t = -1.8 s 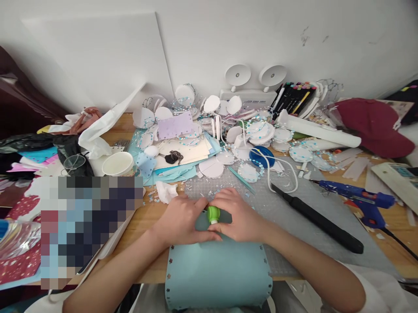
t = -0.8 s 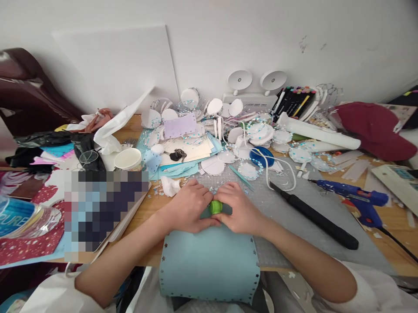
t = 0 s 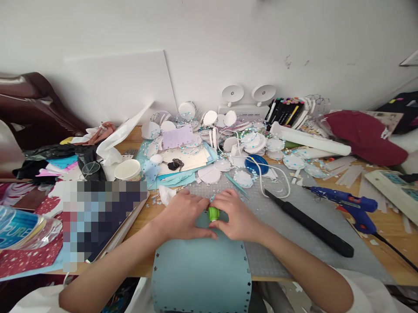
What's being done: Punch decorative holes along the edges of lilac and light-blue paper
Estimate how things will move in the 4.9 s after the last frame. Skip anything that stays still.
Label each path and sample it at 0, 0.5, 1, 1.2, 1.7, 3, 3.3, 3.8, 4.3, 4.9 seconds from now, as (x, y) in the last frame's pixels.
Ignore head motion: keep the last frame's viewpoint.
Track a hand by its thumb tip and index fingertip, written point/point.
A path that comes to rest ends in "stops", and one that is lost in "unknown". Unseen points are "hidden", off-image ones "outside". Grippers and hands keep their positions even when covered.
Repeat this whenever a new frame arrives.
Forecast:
green craft hole punch: (214, 214) (216, 210) (216, 211) (215, 212) (222, 190) stops
light-blue punched paper sheet: (202, 265) (202, 258) (198, 254) (199, 255) (201, 254) (204, 285) (208, 287) (202, 280) (211, 269) (209, 270)
left hand: (218, 236)/(204, 212) (218, 231)/(207, 206) (217, 231)/(206, 210) (217, 226)/(206, 214) (217, 230)/(211, 206) (205, 233)/(208, 237) (190, 232)/(192, 230) (174, 236)/(178, 236) (207, 220)/(215, 222) (200, 225)/(205, 220)
right hand: (212, 223)/(217, 218) (214, 222)/(217, 213) (212, 220)/(219, 215) (213, 219)/(217, 216) (218, 193)/(216, 197) (232, 236)/(232, 236) (249, 231)/(245, 228) (248, 253)/(250, 260) (230, 227)/(230, 233) (226, 226)/(219, 222)

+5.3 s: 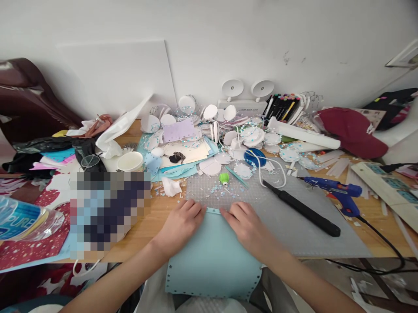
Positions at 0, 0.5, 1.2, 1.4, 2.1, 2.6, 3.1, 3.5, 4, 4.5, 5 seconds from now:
light-blue punched paper sheet: (214, 253) (216, 255) (220, 254) (221, 253) (208, 250) (205, 250) (205, 251) (206, 253) (207, 255) (209, 248) (207, 245)
black utility knife: (303, 210) (303, 210) (303, 210) (303, 210) (303, 210) (298, 222) (284, 228) (274, 221) (266, 223) (255, 219) (220, 199)
left hand: (201, 216)/(205, 211) (210, 236)/(209, 211) (206, 236)/(207, 212) (203, 235)/(203, 210) (222, 248)/(225, 217) (228, 252)/(227, 219) unknown
right hand: (228, 221)/(219, 211) (224, 226)/(215, 213) (248, 236)/(241, 212) (250, 239)/(243, 214) (279, 214)/(279, 197) (293, 224)/(283, 215) (277, 233)/(264, 228) (269, 225)/(256, 222) (261, 229)/(244, 226) (250, 222)/(233, 219) (217, 201)/(204, 195)

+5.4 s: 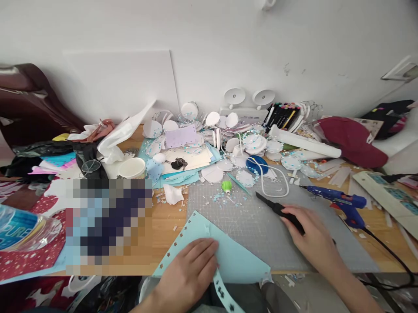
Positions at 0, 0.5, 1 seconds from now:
light-blue punched paper sheet: (214, 253) (218, 264) (217, 263)
black utility knife: (295, 221) (307, 224) (307, 224)
light-blue punched paper strip: (223, 291) (177, 224) (120, 291)
left hand: (215, 269)/(220, 260) (196, 236)/(204, 242) (132, 278)/(129, 262)
right hand: (287, 218)/(283, 212) (251, 262)/(254, 261) (258, 248)/(264, 259)

